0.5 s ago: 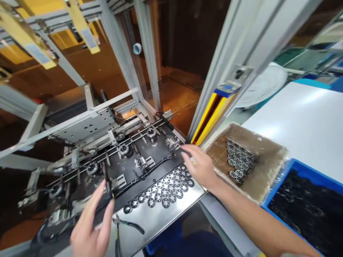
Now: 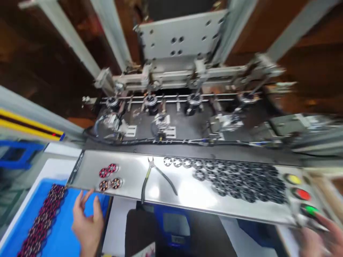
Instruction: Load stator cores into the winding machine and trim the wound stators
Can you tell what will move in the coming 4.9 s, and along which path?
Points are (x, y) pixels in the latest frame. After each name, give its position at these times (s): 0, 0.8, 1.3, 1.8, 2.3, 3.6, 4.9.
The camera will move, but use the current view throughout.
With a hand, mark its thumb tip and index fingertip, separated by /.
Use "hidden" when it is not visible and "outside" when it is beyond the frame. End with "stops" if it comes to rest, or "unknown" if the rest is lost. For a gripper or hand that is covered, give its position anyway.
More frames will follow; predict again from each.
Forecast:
copper-wound stator: (104, 186) (104, 186) (104, 186) (80, 206) (34, 244) outside outside
left hand: (99, 199)/(78, 188) (104, 190)/(91, 179) (100, 194)/(84, 186) unknown

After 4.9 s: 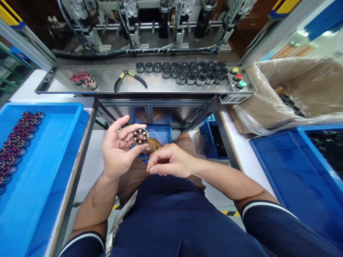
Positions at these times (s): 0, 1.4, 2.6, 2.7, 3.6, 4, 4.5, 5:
copper-wound stator: (140, 136) (146, 145) (151, 148) (151, 148) (144, 144) (147, 148) stops
left hand: (150, 147)/(130, 117) (152, 154)/(146, 133) (157, 152)/(153, 138) (156, 153)/(153, 138) (154, 149)/(146, 133) (154, 152)/(150, 135) (154, 155)/(152, 137) (157, 157)/(153, 137)
right hand: (151, 172)/(152, 170) (160, 139)/(166, 144) (157, 143)/(160, 144) (158, 142)/(161, 144) (160, 144)/(163, 148) (164, 145)/(165, 151) (160, 150)/(162, 154) (161, 162)/(162, 148)

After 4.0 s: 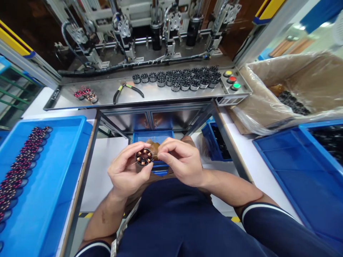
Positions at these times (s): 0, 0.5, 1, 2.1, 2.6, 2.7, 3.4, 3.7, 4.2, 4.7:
copper-wound stator: (144, 156) (142, 160) (143, 159) (148, 157) (151, 150) (151, 150) (151, 152) (152, 152) (153, 153) (153, 155)
left hand: (151, 160)/(145, 145) (151, 163)/(146, 146) (153, 166)/(147, 146) (160, 162)/(145, 146) (151, 167)/(151, 141) (149, 163)/(152, 145) (135, 169)/(134, 150) (148, 161)/(150, 150) (158, 163)/(143, 147) (158, 164)/(147, 151)
right hand: (158, 154)/(161, 159) (155, 159)/(157, 162) (155, 170)/(154, 158) (159, 157)/(158, 159) (161, 148)/(160, 153) (161, 148)/(160, 152) (159, 147)/(162, 154) (159, 152)/(161, 156) (159, 142)/(162, 153) (158, 144)/(160, 152)

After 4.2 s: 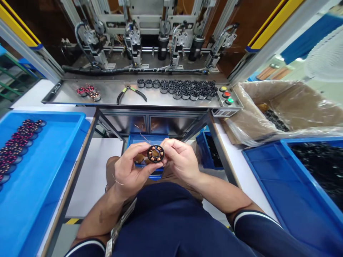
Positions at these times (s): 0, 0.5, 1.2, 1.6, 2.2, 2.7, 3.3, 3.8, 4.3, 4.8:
copper-wound stator: (155, 153) (156, 156) (156, 160) (160, 157) (157, 152) (154, 155) (148, 153) (154, 155) (151, 145) (149, 137)
left hand: (159, 164)/(147, 146) (159, 165)/(151, 150) (140, 159)/(156, 150) (157, 162)/(158, 152) (154, 159)/(153, 149) (142, 142)/(163, 156) (134, 139)/(159, 152) (124, 147)/(144, 138) (153, 157)/(144, 135) (148, 148)/(139, 131)
right hand: (163, 143)/(164, 154) (162, 145)/(162, 154) (164, 157)/(164, 159) (169, 167)/(169, 147) (165, 155)/(164, 157) (162, 150)/(162, 156) (158, 149)/(159, 156) (159, 141)/(161, 147) (162, 132)/(163, 140) (154, 146)/(155, 151)

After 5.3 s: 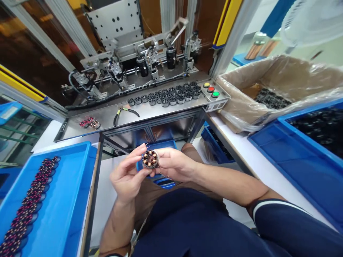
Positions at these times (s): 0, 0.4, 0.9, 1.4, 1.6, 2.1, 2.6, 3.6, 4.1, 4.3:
copper-wound stator: (150, 160) (155, 159) (153, 160) (151, 160) (153, 161) (151, 169) (134, 172) (101, 184) (125, 165) (130, 164)
green and black wire cutters: (124, 112) (124, 112) (124, 112) (124, 112) (124, 112) (124, 112) (124, 112) (143, 147) (159, 177) (160, 176)
left hand: (151, 167)/(140, 157) (146, 162)/(137, 147) (158, 167)/(150, 150) (157, 166)/(149, 152) (155, 165)/(157, 153) (154, 176)/(153, 163) (139, 178)/(131, 166) (112, 187)/(97, 178) (132, 169)/(121, 157) (137, 169)/(126, 156)
right hand: (157, 164)/(147, 162) (155, 166)/(154, 153) (166, 164)/(163, 164) (171, 155)/(173, 156) (162, 164)/(166, 158) (163, 157)/(166, 152) (152, 149)/(156, 152) unknown

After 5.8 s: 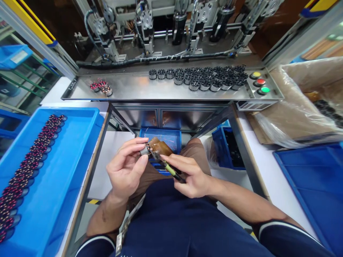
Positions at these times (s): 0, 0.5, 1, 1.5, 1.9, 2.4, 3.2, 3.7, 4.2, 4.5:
copper-wound stator: (145, 150) (149, 156) (147, 154) (138, 147) (142, 150) (142, 153) (139, 149) (128, 150) (125, 149) (130, 149)
green and black wire cutters: (168, 167) (168, 167) (175, 155) (171, 159) (173, 173) (172, 173) (182, 163) (186, 162) (185, 165) (185, 162)
left hand: (147, 154)/(145, 146) (149, 161)/(147, 151) (149, 159)/(137, 147) (141, 150)/(139, 140) (142, 155)/(133, 148) (144, 159)/(133, 151) (140, 153)/(142, 149) (118, 155)/(127, 129) (115, 153)/(126, 130) (117, 159)/(124, 134)
right hand: (173, 175)/(159, 155) (172, 176)/(157, 153) (177, 166)/(164, 142) (177, 173)/(162, 147) (186, 195)/(158, 161) (182, 196)/(156, 162) (184, 181)/(169, 151) (185, 179)/(174, 158) (184, 181)/(173, 159) (183, 183)/(172, 158)

